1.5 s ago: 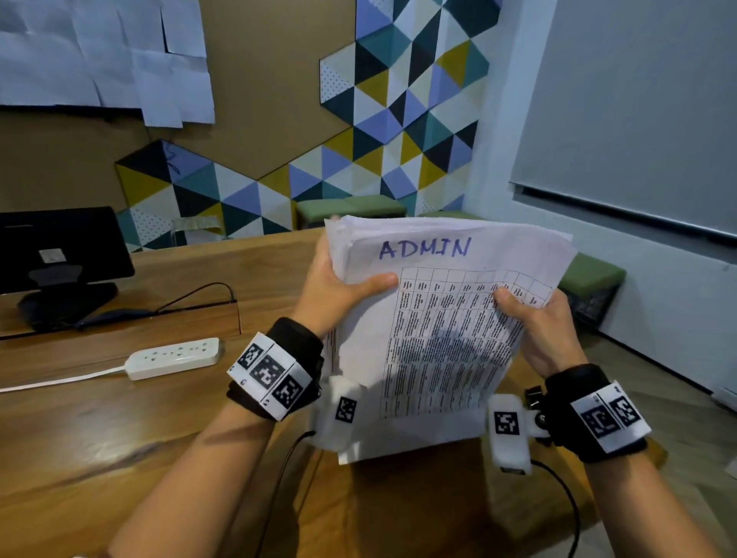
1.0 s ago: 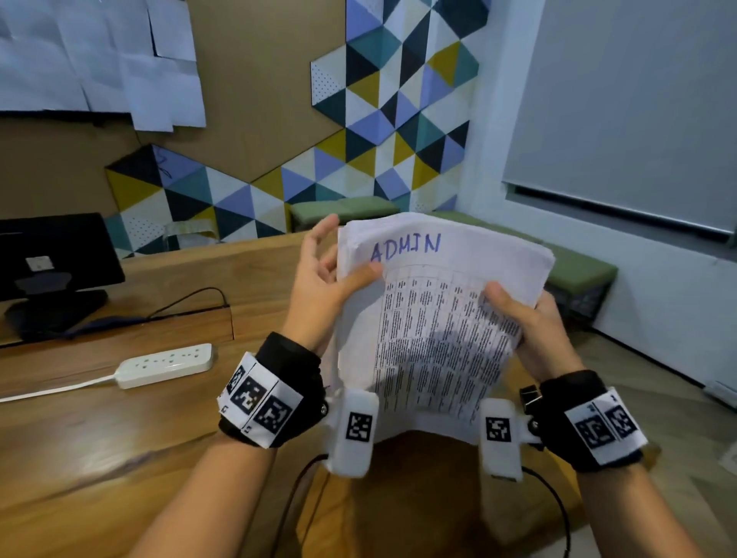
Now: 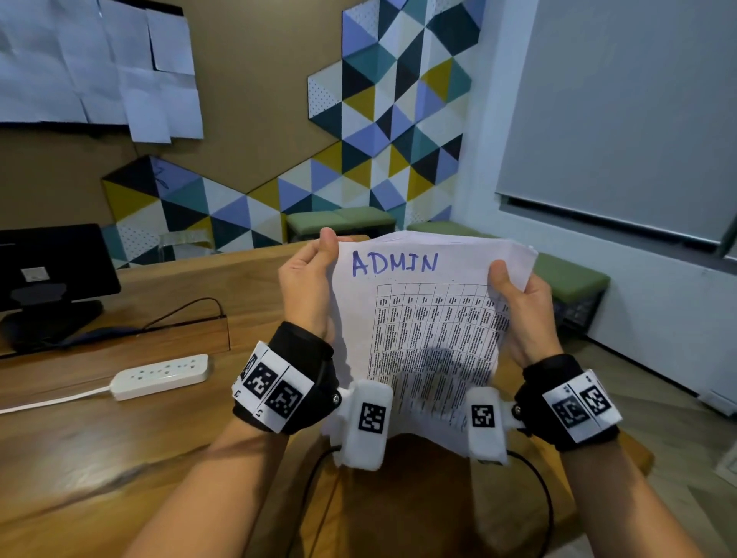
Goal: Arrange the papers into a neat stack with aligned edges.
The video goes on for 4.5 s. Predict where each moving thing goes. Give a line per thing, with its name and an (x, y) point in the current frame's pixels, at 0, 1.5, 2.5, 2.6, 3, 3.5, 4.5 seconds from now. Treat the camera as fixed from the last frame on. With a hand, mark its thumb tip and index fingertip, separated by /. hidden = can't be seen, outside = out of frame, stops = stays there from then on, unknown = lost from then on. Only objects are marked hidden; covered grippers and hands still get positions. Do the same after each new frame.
stack of printed papers marked ADMIN: (420, 339) (417, 338) (413, 336) (415, 336) (424, 335) (432, 332) (440, 327)
left hand: (332, 230)/(352, 242) (370, 287)/(369, 269) (357, 295)/(374, 265) (363, 312)/(375, 276) (385, 304)/(394, 276) (413, 310)/(414, 312) (422, 335)/(426, 296)
right hand: (496, 261)/(481, 258) (508, 251)/(535, 261) (474, 274)/(467, 263) (472, 271)/(468, 262) (470, 261)/(472, 264) (467, 267)/(472, 266) (465, 265)/(470, 264)

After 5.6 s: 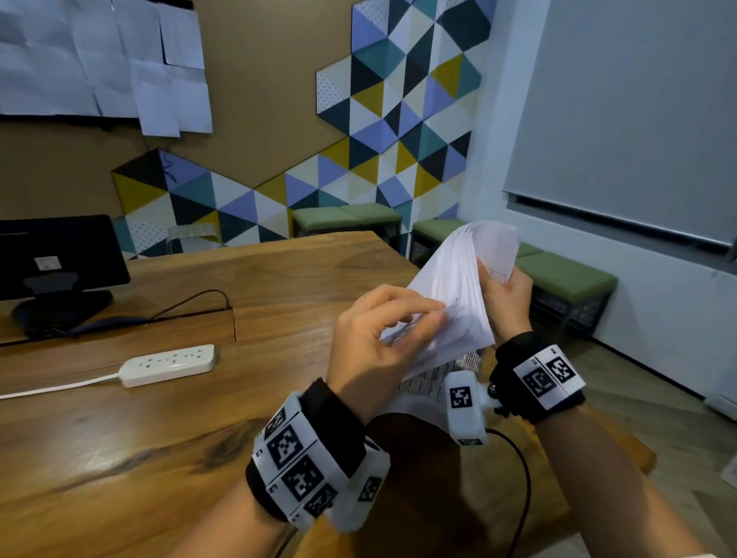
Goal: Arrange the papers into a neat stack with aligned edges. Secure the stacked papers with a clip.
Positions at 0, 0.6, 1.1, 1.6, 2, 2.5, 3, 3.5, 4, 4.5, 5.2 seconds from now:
stack of printed papers marked ADMIN: (455, 311) (424, 330) (402, 329) (394, 329) (395, 325) (384, 318) (392, 310) (384, 321) stops
black binder clip: hidden hidden hidden hidden hidden hidden hidden hidden (526, 400) (530, 407) (407, 349)
left hand: (447, 319)/(449, 305) (393, 299)/(337, 252) (358, 248)/(325, 230) (320, 229)/(309, 244) (326, 245)/(310, 249) (289, 220)/(310, 221) (349, 255)/(344, 239) (354, 292)/(346, 260) (341, 281)/(339, 258) stops
right hand: (468, 260)/(476, 267) (468, 268)/(474, 267) (465, 290)/(457, 267) (444, 278)/(437, 259) (455, 275)/(441, 258) (447, 274)/(434, 258) (438, 264)/(437, 250) (421, 303)/(423, 277) (465, 319)/(469, 319) (534, 397)/(545, 413) (414, 316)/(405, 333)

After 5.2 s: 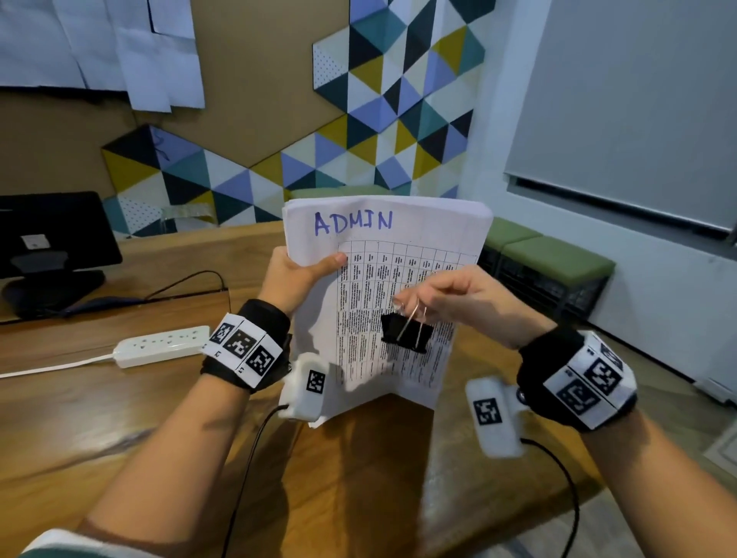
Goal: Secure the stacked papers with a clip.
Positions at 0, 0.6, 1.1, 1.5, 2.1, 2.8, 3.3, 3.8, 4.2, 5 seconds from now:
black binder clip: (407, 330) (391, 250) (375, 225) (379, 211) (403, 189) (347, 213) (403, 195) (385, 190) (394, 210) (399, 210)
left hand: (344, 259)/(340, 240) (344, 255)/(343, 241) (345, 255)/(340, 239) (346, 257)/(342, 241) (354, 257)/(349, 238) (345, 256)/(347, 253) (354, 259)/(349, 246) (357, 265)/(355, 246) stops
right hand: (414, 297)/(404, 314) (405, 220)/(402, 239) (395, 251)/(393, 211) (399, 235)/(397, 182) (437, 216)/(418, 165) (388, 260)/(401, 190) (429, 209)/(421, 177) (423, 182)/(399, 167) (405, 190)/(389, 174) (387, 274)/(386, 157)

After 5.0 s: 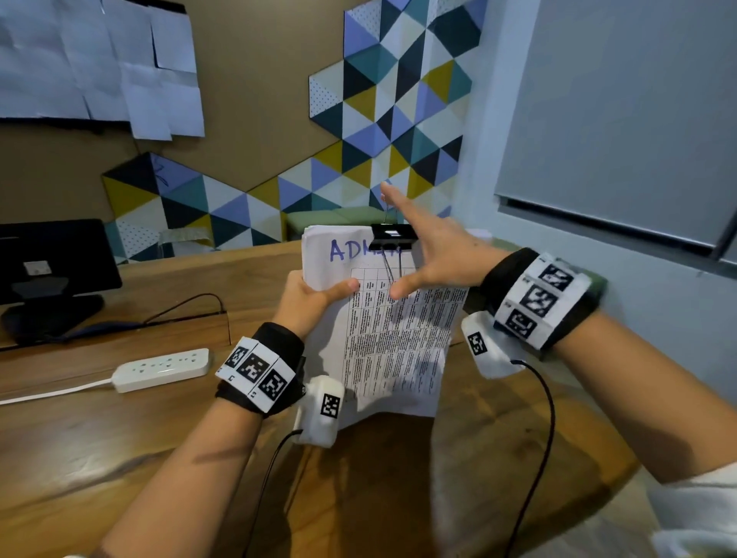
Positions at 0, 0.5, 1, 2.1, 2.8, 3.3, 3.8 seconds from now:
stack of printed papers marked ADMIN: (382, 324) (388, 325) (396, 320) (350, 394) (257, 396) (233, 440) (91, 496)
black binder clip: (394, 237) (399, 246) (400, 239) (333, 320) (259, 316) (248, 346) (118, 372)
left hand: (355, 285)/(355, 267) (369, 291)/(368, 272) (348, 237)/(350, 260) (297, 398)/(291, 408) (156, 482)/(150, 436) (115, 491)/(114, 501) outside
right hand: (384, 296)/(381, 186) (396, 288)/(388, 250) (452, 243)/(450, 246) (393, 378)/(404, 387) (324, 448)/(332, 405) (283, 536)/(300, 463) outside/(184, 474)

